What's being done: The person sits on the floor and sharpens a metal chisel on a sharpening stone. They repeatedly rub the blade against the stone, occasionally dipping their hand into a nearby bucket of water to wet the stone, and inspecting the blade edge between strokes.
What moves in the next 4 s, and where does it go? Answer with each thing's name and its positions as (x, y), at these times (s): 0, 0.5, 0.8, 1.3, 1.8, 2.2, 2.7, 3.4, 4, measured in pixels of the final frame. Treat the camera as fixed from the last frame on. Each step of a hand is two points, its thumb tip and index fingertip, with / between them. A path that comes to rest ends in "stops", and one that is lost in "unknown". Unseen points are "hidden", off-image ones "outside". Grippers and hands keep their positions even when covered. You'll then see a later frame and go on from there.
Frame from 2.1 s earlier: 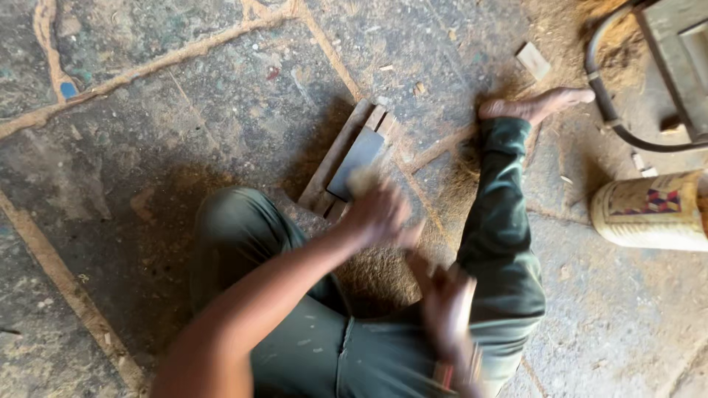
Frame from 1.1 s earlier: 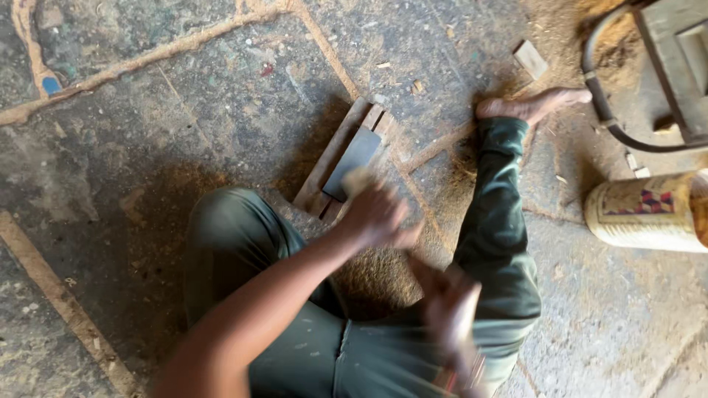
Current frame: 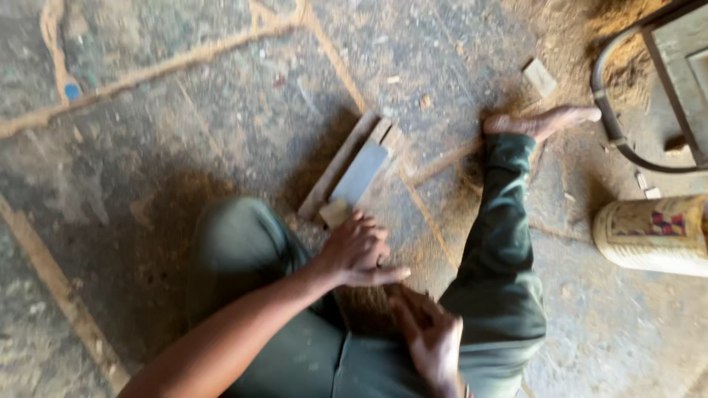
wide metal chisel with wooden handle: (378, 274) (385, 277) (429, 202) (435, 198) (430, 195) (428, 191) (431, 186) (387, 273) (399, 261)
left hand: (404, 271)/(368, 258) (417, 216)/(389, 203) (454, 196)/(416, 186) (452, 191)/(426, 185) (451, 178)/(420, 183) (446, 176)/(415, 184) (449, 173)/(419, 180) (408, 252)/(366, 254) (418, 252)/(381, 249)
right hand: (401, 297)/(405, 285) (399, 299)/(411, 285) (446, 227)/(451, 232) (451, 224)/(464, 242) (454, 217)/(462, 234) (452, 212)/(451, 212) (459, 208)/(461, 208) (418, 240)/(424, 239) (430, 227)/(433, 218)

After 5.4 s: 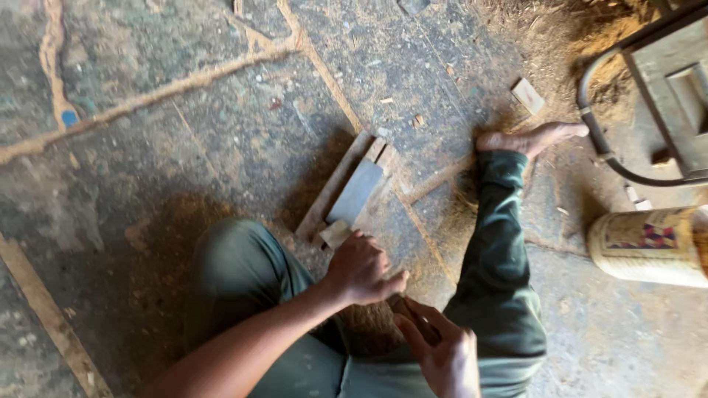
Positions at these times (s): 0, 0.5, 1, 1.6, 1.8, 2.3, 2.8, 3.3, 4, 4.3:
wide metal chisel with wooden handle: (386, 290) (387, 281) (390, 284) (399, 254) (410, 226) (421, 222) (435, 211) (408, 265) (415, 299) (411, 301)
left hand: (411, 262)/(374, 270) (408, 252)/(375, 263) (409, 254)/(375, 262) (415, 236)/(387, 225) (433, 216)/(402, 214) (439, 206)/(407, 212) (453, 195)/(421, 201) (449, 297)/(448, 274) (415, 228)/(403, 189) (428, 232)/(417, 194)
right hand: (408, 307)/(417, 308) (426, 288)/(415, 276) (413, 297)/(417, 292) (420, 288)/(411, 269) (430, 262)/(431, 253) (446, 245)/(441, 241) (454, 229)/(454, 229) (408, 326)/(406, 324) (400, 339)/(398, 328) (396, 340)/(396, 328)

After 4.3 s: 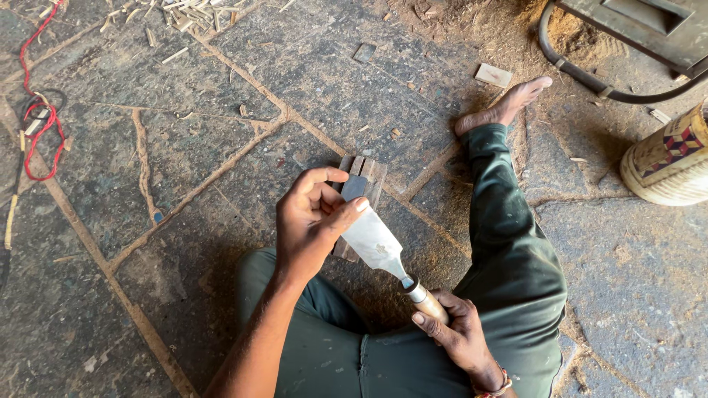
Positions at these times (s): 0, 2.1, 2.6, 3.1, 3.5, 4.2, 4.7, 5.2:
wide metal chisel with wooden handle: (397, 270) outside outside outside (478, 184) (398, 215) (439, 220) (454, 235)
right hand: (417, 317)/(418, 308) outside outside outside (519, 208)/(516, 196) (426, 246)/(436, 230) (473, 271)/(456, 252) (477, 272)/(444, 287)

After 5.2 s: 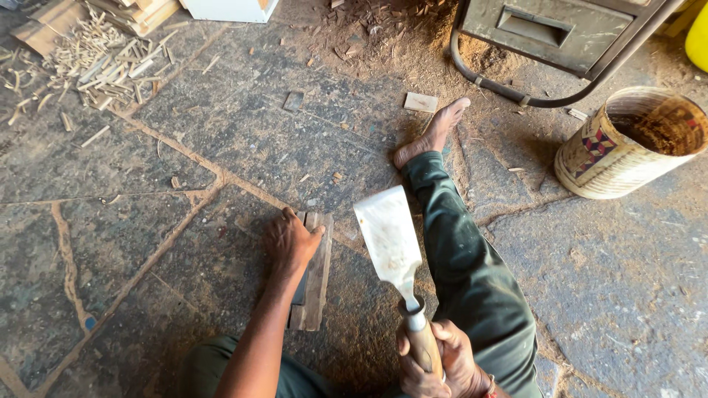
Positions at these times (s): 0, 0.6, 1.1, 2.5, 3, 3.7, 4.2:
wide metal chisel with wooden handle: (405, 287) (416, 309) (411, 288) (347, 303) (341, 301) (325, 327) (327, 333)
left hand: (323, 230)/(287, 213) (317, 231)/(287, 211) (301, 218)/(272, 206) (302, 303)/(287, 281) (330, 321)/(309, 273) (329, 338)/(304, 283) (330, 342)/(304, 287)
right hand: (436, 325)/(404, 350) (443, 340)/(410, 366) (439, 323)/(408, 345) (371, 332)/(381, 323) (333, 313)/(340, 274) (321, 314)/(316, 282) (325, 317)/(326, 288)

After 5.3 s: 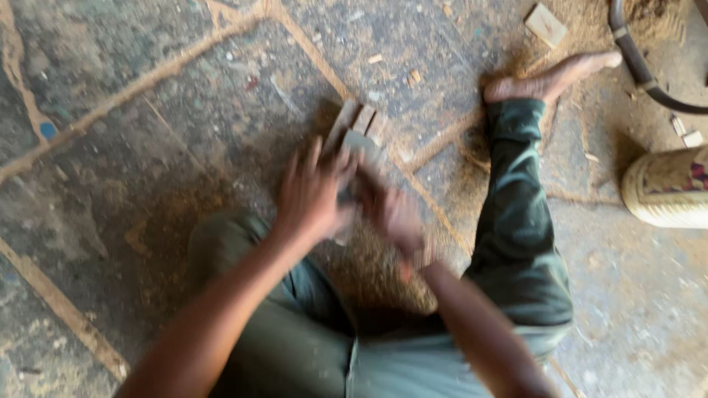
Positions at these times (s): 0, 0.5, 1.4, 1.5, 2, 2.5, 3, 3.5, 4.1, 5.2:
wide metal chisel with wooden handle: (365, 188) (371, 175) (357, 218) (368, 169) (370, 171) (365, 170) (361, 175) (367, 178) (379, 137) (376, 157)
left hand: (361, 216)/(356, 155) (363, 205)/(363, 149) (358, 241)/(346, 184) (366, 199)/(354, 149) (363, 203)/(356, 148) (358, 195)/(349, 144) (350, 202)/(343, 146) (355, 198)/(359, 148) (373, 174)/(367, 116) (359, 194)/(356, 140)
right hand: (357, 190)/(360, 161) (364, 182)/(370, 155) (356, 212)/(362, 183) (365, 178)/(368, 152) (365, 175)/(367, 151) (355, 176)/(357, 154) (351, 182)/(355, 155) (359, 185)/(362, 157) (376, 153)/(374, 135) (370, 172)/(374, 150)

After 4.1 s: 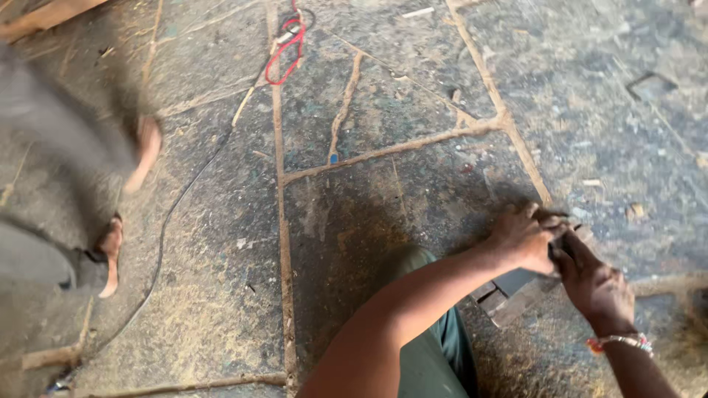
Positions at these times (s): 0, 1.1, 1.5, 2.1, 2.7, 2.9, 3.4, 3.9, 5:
wide metal chisel with wooden handle: (566, 250) (557, 265) (554, 253) (549, 262) (519, 300) (535, 290) (531, 287) (539, 283) (562, 247)
left hand: (547, 279)/(559, 226) (526, 290)/(541, 242) (533, 279)/(550, 226) (531, 291)/(545, 235) (516, 325)/(528, 259) (527, 317)/(533, 259) (517, 307)/(530, 254) (527, 306)/(539, 249) (546, 259)/(562, 219)
right hand: (557, 263)/(560, 247) (543, 277)/(555, 260) (541, 263)/(555, 238) (539, 263)/(550, 246) (521, 301)/(528, 270) (523, 296)/(539, 272) (523, 288)/(539, 271) (529, 286)/(549, 265) (554, 249)/(581, 233)

